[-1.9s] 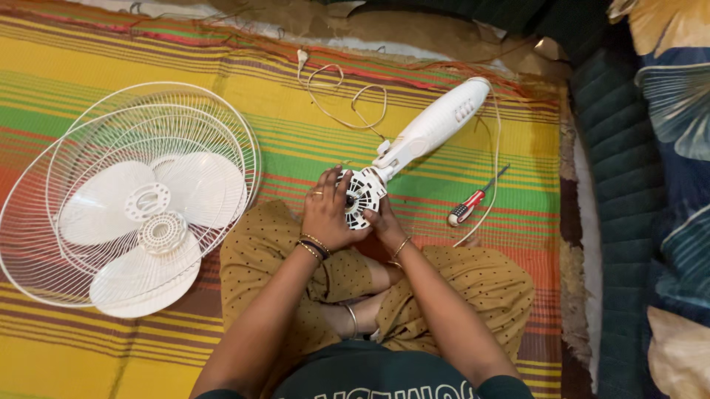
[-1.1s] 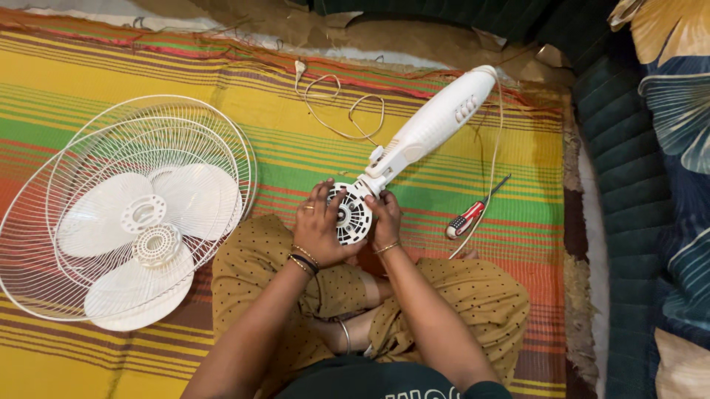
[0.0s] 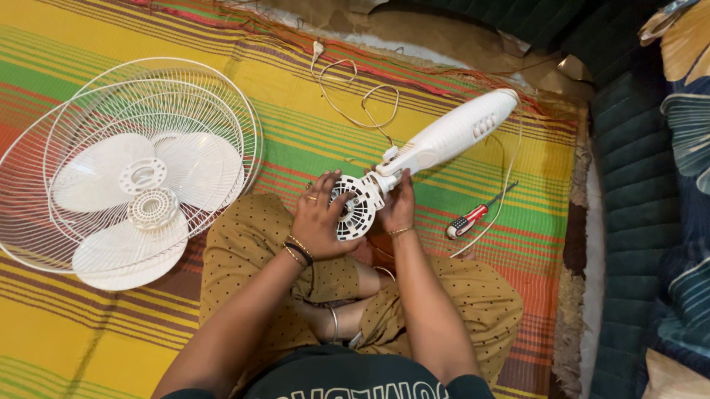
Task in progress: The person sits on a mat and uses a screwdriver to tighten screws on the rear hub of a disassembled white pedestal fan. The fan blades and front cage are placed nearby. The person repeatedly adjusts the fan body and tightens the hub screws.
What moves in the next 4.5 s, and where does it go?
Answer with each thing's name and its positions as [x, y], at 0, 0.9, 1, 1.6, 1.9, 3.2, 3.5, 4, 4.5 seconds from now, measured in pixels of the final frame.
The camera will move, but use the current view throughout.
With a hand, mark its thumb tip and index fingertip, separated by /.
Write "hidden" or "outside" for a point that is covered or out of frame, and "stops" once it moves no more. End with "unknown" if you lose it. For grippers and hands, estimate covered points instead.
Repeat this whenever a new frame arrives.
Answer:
white fan body with motor hub: [422, 153] [435, 145] [434, 145] [427, 148] [420, 147] [436, 145] [478, 153] [468, 143] [403, 125]
left hand: [360, 239]/[351, 192] [369, 225]/[365, 167] [370, 223]/[365, 166] [352, 221]/[359, 166] [357, 171]/[364, 180] [373, 199]/[386, 186] [413, 198]/[417, 185] [424, 224]/[431, 190] [387, 203]/[390, 183]
right hand: [406, 171]/[387, 161] [376, 196]/[388, 165] [376, 201]/[387, 165] [376, 202]/[391, 164] [370, 207]/[388, 165] [396, 231]/[406, 176] [435, 245]/[443, 190] [432, 230]/[437, 184] [391, 207]/[401, 178]

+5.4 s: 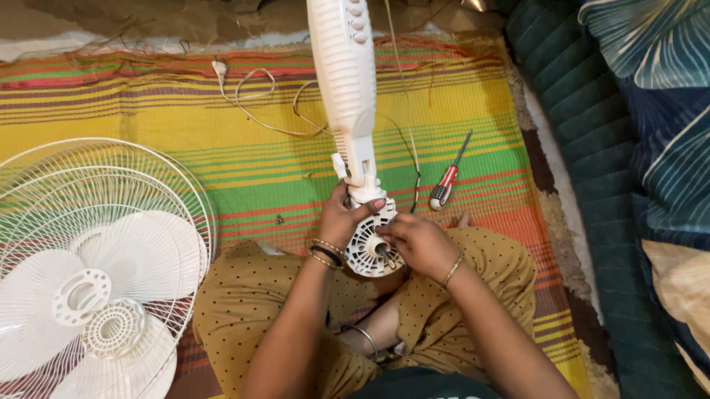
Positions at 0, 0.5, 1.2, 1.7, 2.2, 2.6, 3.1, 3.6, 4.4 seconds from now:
white fan body with motor hub: [353, 131] [357, 136] [359, 136] [363, 139] [350, 139] [335, 136] [332, 130] stops
left hand: [381, 201]/[367, 180] [382, 204]/[366, 181] [385, 206]/[369, 182] [384, 213]/[364, 189] [379, 197]/[365, 184] [371, 190]/[359, 180] [368, 179]/[356, 171] [380, 195]/[366, 192] [371, 193]/[368, 192]
right hand: [391, 240]/[378, 232] [387, 239]/[380, 233] [389, 234]/[393, 228] [386, 244]/[387, 238] [388, 249]/[385, 241] [386, 241]/[387, 234] [385, 239]/[387, 232] stops

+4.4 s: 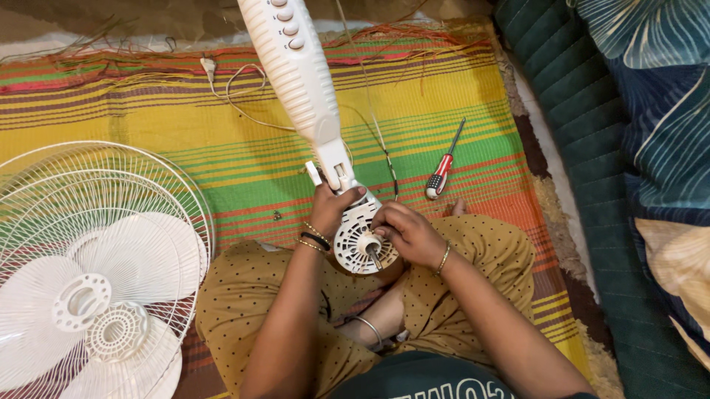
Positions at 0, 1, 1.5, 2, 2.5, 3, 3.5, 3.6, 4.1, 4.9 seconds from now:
white fan body with motor hub: [322, 127] [326, 125] [328, 119] [327, 120] [331, 119] [331, 118] [334, 119] stops
left hand: [362, 190]/[359, 189] [369, 206]/[356, 178] [368, 197]/[351, 173] [369, 203]/[354, 169] [370, 200]/[354, 171] [373, 200]/[357, 172] [375, 199]/[352, 167] stops

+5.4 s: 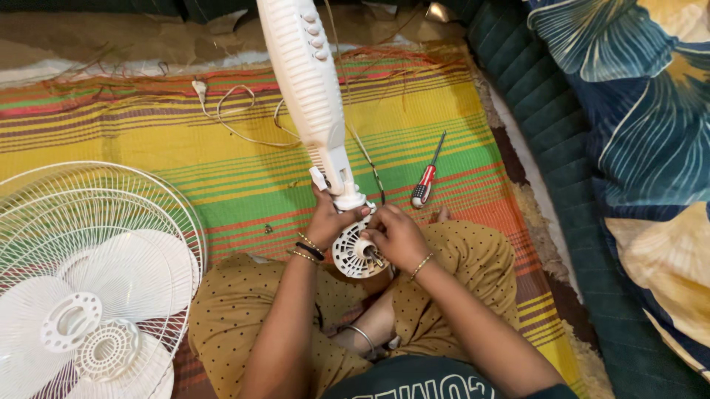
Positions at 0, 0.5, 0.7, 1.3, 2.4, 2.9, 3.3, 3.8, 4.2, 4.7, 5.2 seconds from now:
white fan body with motor hub: [323, 133] [317, 124] [316, 127] [295, 139] [300, 142] [299, 141] [305, 138] [297, 129] [295, 130] [299, 133] [288, 132]
flag-patterned screwdriver: [428, 174] [429, 168] [432, 163] [495, 255] [442, 270] [443, 271] [433, 252] [433, 251] [422, 249] [413, 245] [408, 252]
left hand: [366, 209]/[334, 175] [361, 204]/[334, 174] [362, 204]/[332, 171] [355, 195]/[324, 175] [361, 198]/[330, 178] [360, 199]/[330, 179] [364, 198]/[328, 176] [359, 195]/[326, 172] [358, 194]/[326, 174] [362, 194]/[331, 173] [354, 187]/[320, 173]
right hand: [364, 233]/[376, 227] [414, 177]/[434, 168] [406, 192]/[435, 164] [527, 276]/[542, 249] [467, 295]/[480, 269] [466, 303]/[475, 275] [444, 284]/[450, 251] [444, 275]/[489, 232] [440, 283]/[454, 245] [430, 272]/[436, 241] [418, 288]/[440, 251]

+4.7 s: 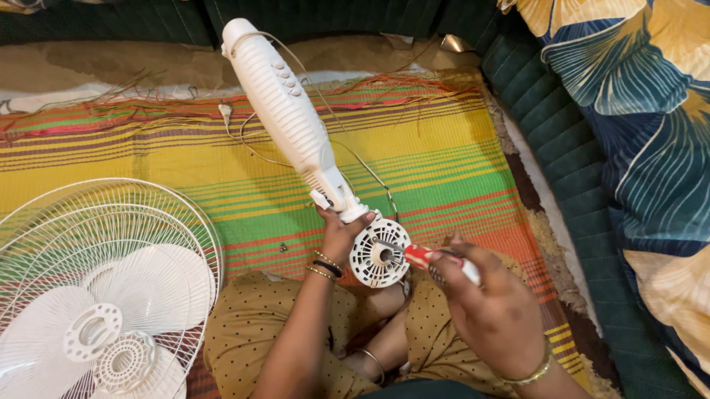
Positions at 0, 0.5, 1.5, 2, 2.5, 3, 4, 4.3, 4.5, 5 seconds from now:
white fan body with motor hub: [314, 155] [304, 154] [300, 159] [298, 160] [296, 159] [296, 159] [291, 163] stops
flag-patterned screwdriver: [423, 257] [417, 266] [435, 238] [427, 242] [418, 247] [426, 239] [421, 218] [413, 217] [401, 216] [400, 225]
left hand: [372, 214]/[343, 194] [364, 207]/[331, 193] [359, 207]/[329, 196] [359, 207]/[334, 197] [358, 207]/[329, 197] [357, 206]/[330, 197] [352, 206]/[323, 199] [351, 207]/[323, 201] [352, 205]/[329, 197] [350, 205]/[329, 198]
right hand: [437, 286]/[444, 256] [425, 303]/[447, 269] [459, 253]/[488, 208] [446, 261]/[466, 224] [427, 272]/[450, 239] [470, 261]/[464, 228] [432, 232]/[466, 176] [410, 232]/[452, 182] [407, 236]/[424, 184] [400, 242]/[413, 191]

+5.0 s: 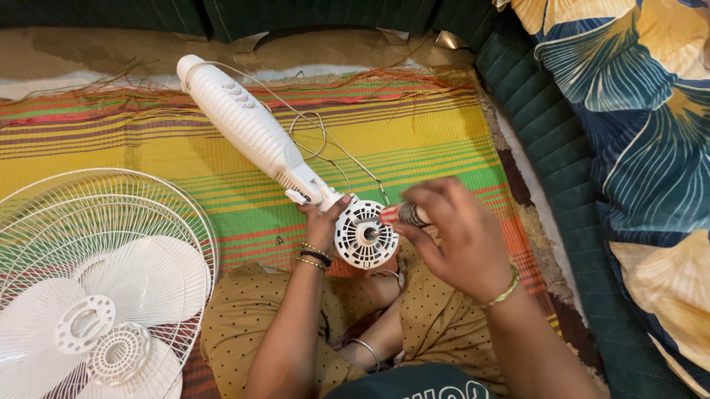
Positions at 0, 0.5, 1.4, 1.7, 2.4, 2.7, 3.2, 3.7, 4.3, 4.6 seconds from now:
white fan body with motor hub: [283, 160] [284, 162] [285, 161] [284, 163] [284, 164] [285, 165] [285, 165] [283, 164] [292, 159] [299, 159]
flag-patterned screwdriver: [396, 215] [405, 207] [412, 206] [410, 212] [387, 205] [384, 210] [393, 210] [376, 213] [394, 221] [375, 212]
right hand: [395, 232]/[409, 182] [399, 222]/[435, 161] [404, 217]/[435, 173] [420, 223]/[439, 194] [376, 218]/[411, 167] [385, 224]/[398, 185] [384, 220]/[405, 189] [380, 241]/[382, 213] [393, 250]/[380, 231] [368, 248]/[369, 237]

